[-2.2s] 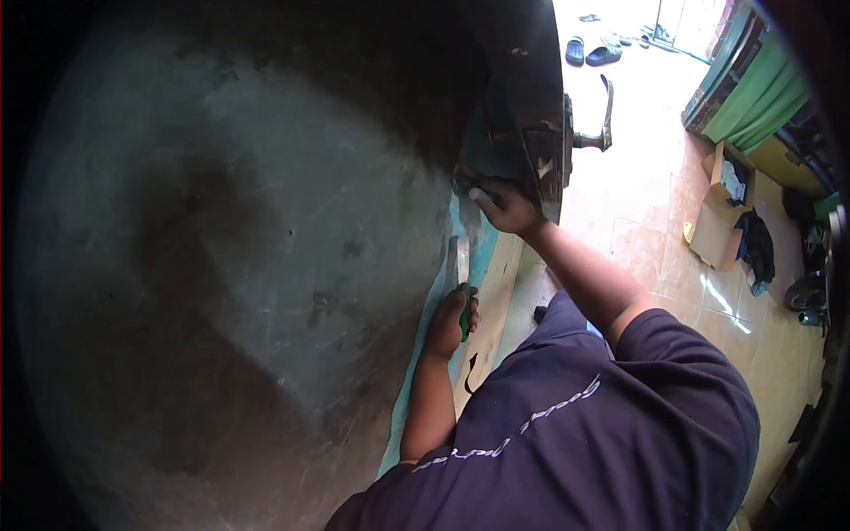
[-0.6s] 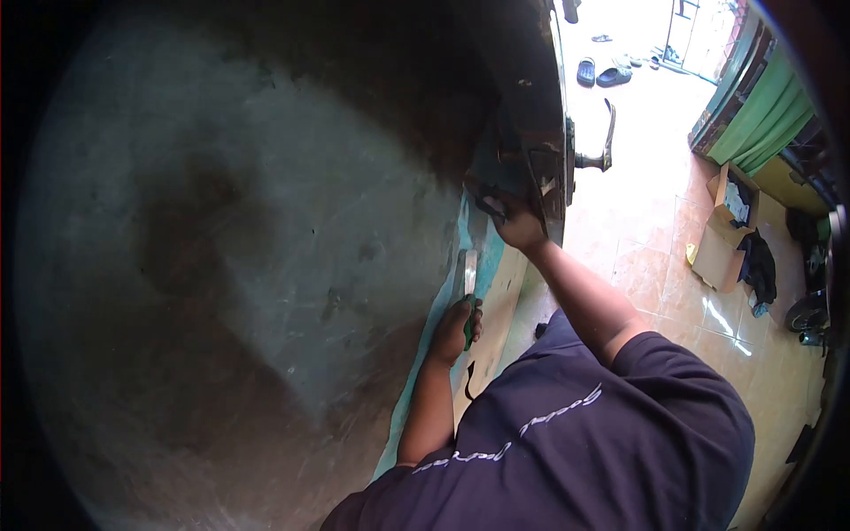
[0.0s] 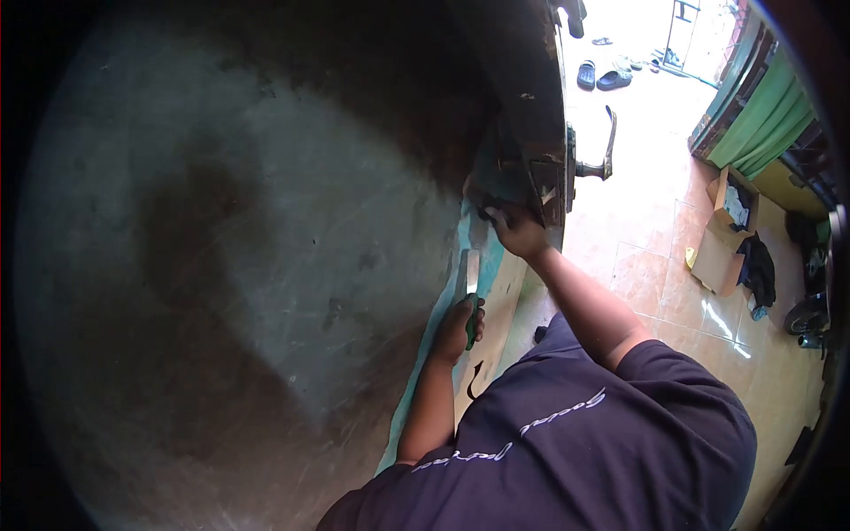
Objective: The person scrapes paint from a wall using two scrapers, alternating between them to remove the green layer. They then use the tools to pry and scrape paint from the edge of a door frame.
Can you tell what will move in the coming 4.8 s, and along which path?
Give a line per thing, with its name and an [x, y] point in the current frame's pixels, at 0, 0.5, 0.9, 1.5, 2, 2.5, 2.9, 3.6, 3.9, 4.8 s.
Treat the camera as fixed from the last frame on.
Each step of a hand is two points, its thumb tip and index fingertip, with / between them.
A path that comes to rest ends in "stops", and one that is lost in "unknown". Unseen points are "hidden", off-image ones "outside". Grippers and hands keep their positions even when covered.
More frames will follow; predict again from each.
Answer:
right hand: [489, 211]/[490, 205] [490, 210]/[493, 206] [492, 214]/[490, 209] [489, 215]/[490, 211] [495, 216]/[499, 212] [491, 218]/[495, 211] [488, 220]/[487, 213] [483, 217]/[486, 217] stops

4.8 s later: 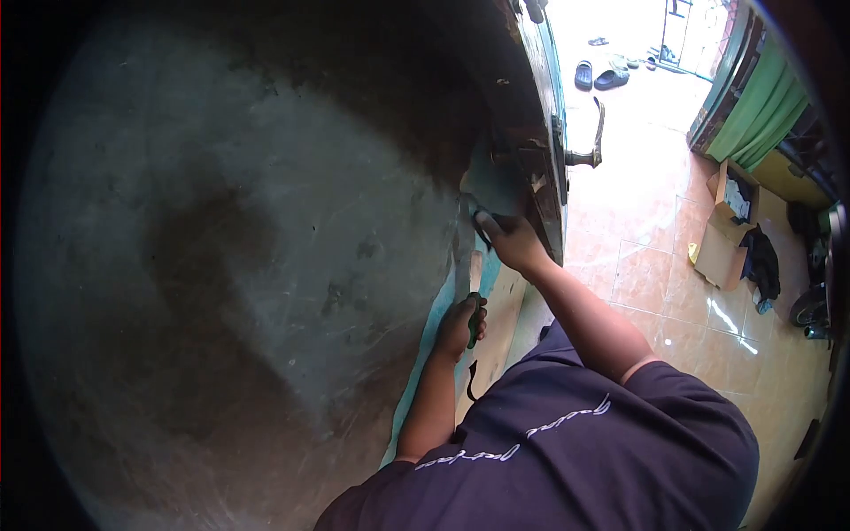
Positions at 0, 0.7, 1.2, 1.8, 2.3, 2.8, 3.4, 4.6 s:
green-handled putty knife: [474, 296] [475, 295] [477, 295] [477, 295] [477, 295] [476, 297] [466, 321] [431, 483]
metal scraper with cloth-wrapped handle: [486, 223] [504, 237] [490, 224] [492, 219] [495, 213] [486, 220] [505, 299] [457, 454]
left hand: [473, 299]/[485, 304] [474, 299]/[486, 303] [475, 297]/[487, 303] [476, 299]/[487, 304] [476, 299]/[487, 306] [474, 301]/[485, 306] [463, 328]/[478, 324] [432, 494]/[445, 478]
right hand: [481, 214]/[486, 217] [502, 219]/[494, 233] [479, 202]/[480, 212] [486, 191]/[489, 195] [482, 188]/[485, 204] [479, 197]/[484, 211] [503, 287]/[498, 294] [455, 458]/[458, 458]

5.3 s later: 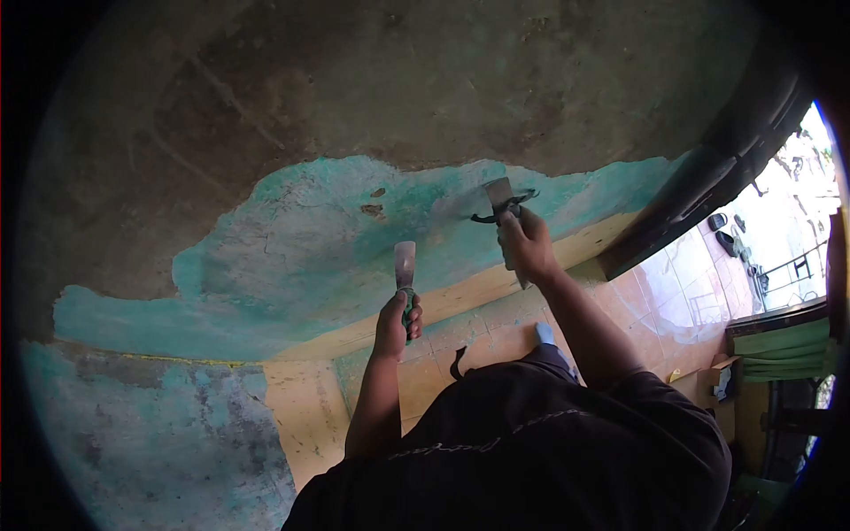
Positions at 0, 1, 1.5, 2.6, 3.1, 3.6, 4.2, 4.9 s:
green-handled putty knife: [405, 288] [415, 289] [420, 281] [422, 295] [421, 295] [429, 297] [424, 302] [432, 301]
metal scraper with cloth-wrapped handle: [509, 226] [490, 205] [508, 205] [472, 222] [478, 234] [496, 244] [480, 211] [476, 229]
left hand: [401, 291]/[418, 300] [411, 294]/[428, 299] [418, 285]/[434, 292] [419, 298]/[435, 306] [420, 301]/[435, 308] [427, 303]/[441, 309] [422, 307]/[435, 314] [430, 307]/[442, 316]
right hand: [507, 220]/[503, 231] [491, 209]/[499, 215] [510, 208]/[518, 213] [469, 217]/[468, 234] [470, 218]/[464, 229] [486, 246]/[498, 230] [476, 228]/[471, 183] [471, 235]/[467, 193]

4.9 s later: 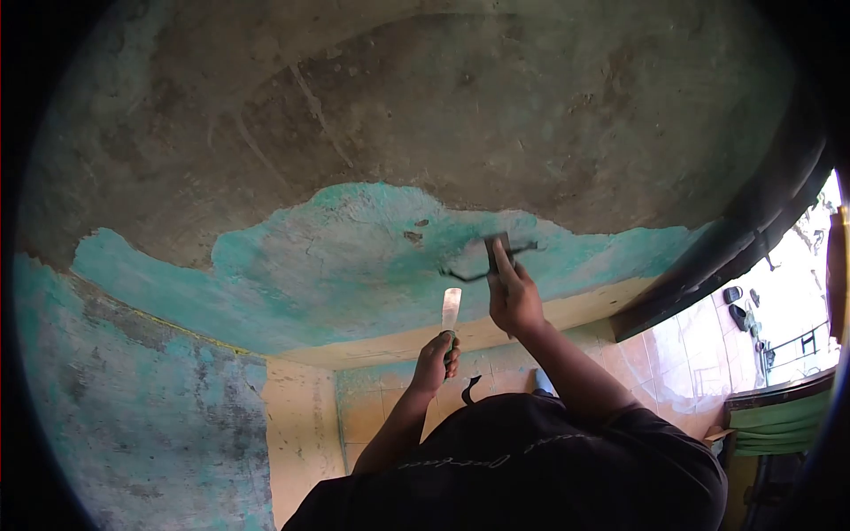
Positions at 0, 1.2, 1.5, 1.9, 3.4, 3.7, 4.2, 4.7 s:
green-handled putty knife: [449, 331] [434, 321] [430, 309] [428, 302] [345, 340] [327, 334] [353, 343] [306, 358]
metal scraper with cloth-wrapped handle: [502, 271] [481, 259] [468, 254] [484, 259] [451, 306] [397, 289] [374, 282] [341, 305]
left hand: [446, 336]/[455, 346] [433, 327]/[446, 335] [424, 312]/[443, 322] [418, 305]/[441, 315] [353, 342]/[356, 341] [352, 341]/[347, 337] [404, 345]/[381, 333] [340, 359]/[326, 361]
right hand: [497, 275]/[499, 238] [478, 267]/[473, 229] [467, 264]/[459, 225] [478, 264]/[469, 227] [449, 287]/[438, 290] [401, 269]/[384, 264] [379, 288]/[365, 262] [356, 271]/[326, 286]

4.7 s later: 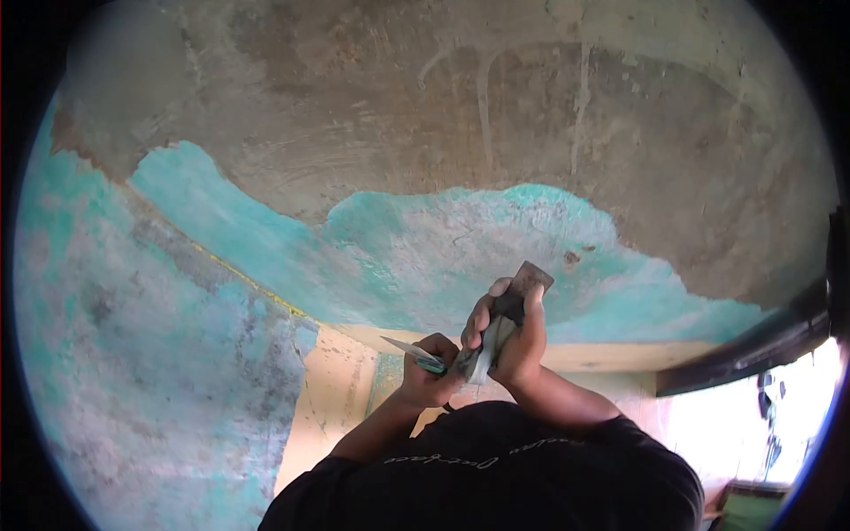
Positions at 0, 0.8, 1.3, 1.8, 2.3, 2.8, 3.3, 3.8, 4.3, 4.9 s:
green-handled putty knife: [425, 358] [423, 321] [430, 318] [435, 313] [437, 335] [434, 316] [440, 317] [441, 313] [445, 322] [450, 324]
metal scraper with cloth-wrapped handle: [505, 316] [495, 277] [494, 272] [501, 264] [494, 283] [495, 260] [502, 266] [508, 257] [511, 263] [514, 265]
left hand: [466, 368]/[447, 366] [463, 338]/[439, 344] [470, 331]/[455, 343] [475, 325]/[458, 335] [477, 338]/[461, 342] [478, 325]/[456, 332] [482, 327]/[460, 333] [488, 325]/[469, 330] [492, 327]/[475, 332] [496, 329]/[477, 336]
right hand: [534, 284]/[489, 289] [510, 234]/[489, 249] [507, 227]/[488, 244] [512, 218]/[494, 240] [505, 234]/[490, 255] [505, 219]/[487, 240] [512, 221]/[493, 240] [520, 214]/[499, 235] stops

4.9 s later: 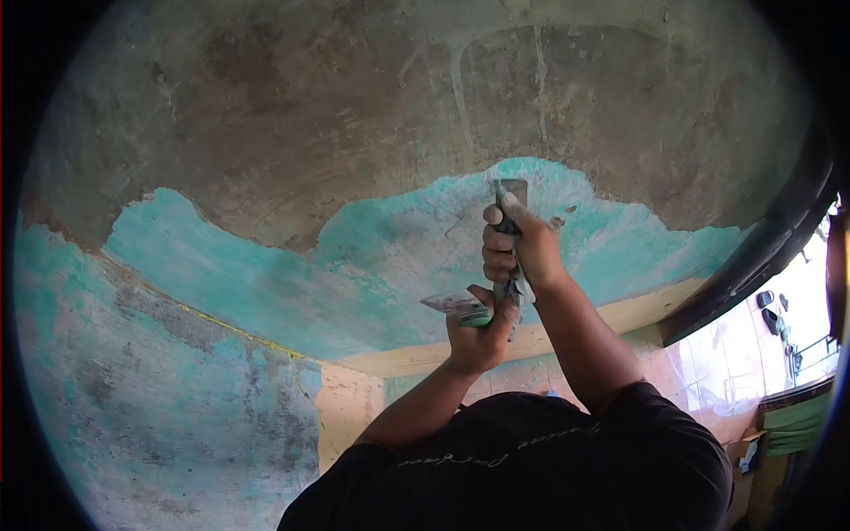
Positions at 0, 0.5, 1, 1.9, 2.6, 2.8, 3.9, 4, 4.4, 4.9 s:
green-handled putty knife: [465, 309] [463, 310] [465, 319] [474, 316] [488, 320] [489, 321] [492, 319] [493, 316] [498, 318] [485, 309]
metal scraper with cloth-wrapped handle: [511, 235] [509, 226] [508, 237] [516, 229] [522, 230] [523, 223] [524, 232] [525, 232] [533, 234] [517, 216]
left hand: [510, 301]/[494, 313] [509, 299]/[491, 310] [510, 307]/[488, 317] [516, 299]/[495, 312] [526, 303]/[504, 313] [530, 302]/[509, 312] [536, 301]/[513, 310] [537, 300]/[515, 309] [538, 301]/[517, 310] [527, 295]/[504, 304]
right hand: [507, 193]/[497, 214] [505, 187]/[494, 211] [505, 197]/[495, 220] [512, 189]/[500, 214] [518, 193]/[508, 218] [521, 186]/[513, 214] [520, 194]/[512, 223] [520, 196]/[513, 224] [524, 195]/[516, 222] [511, 180]/[502, 209]

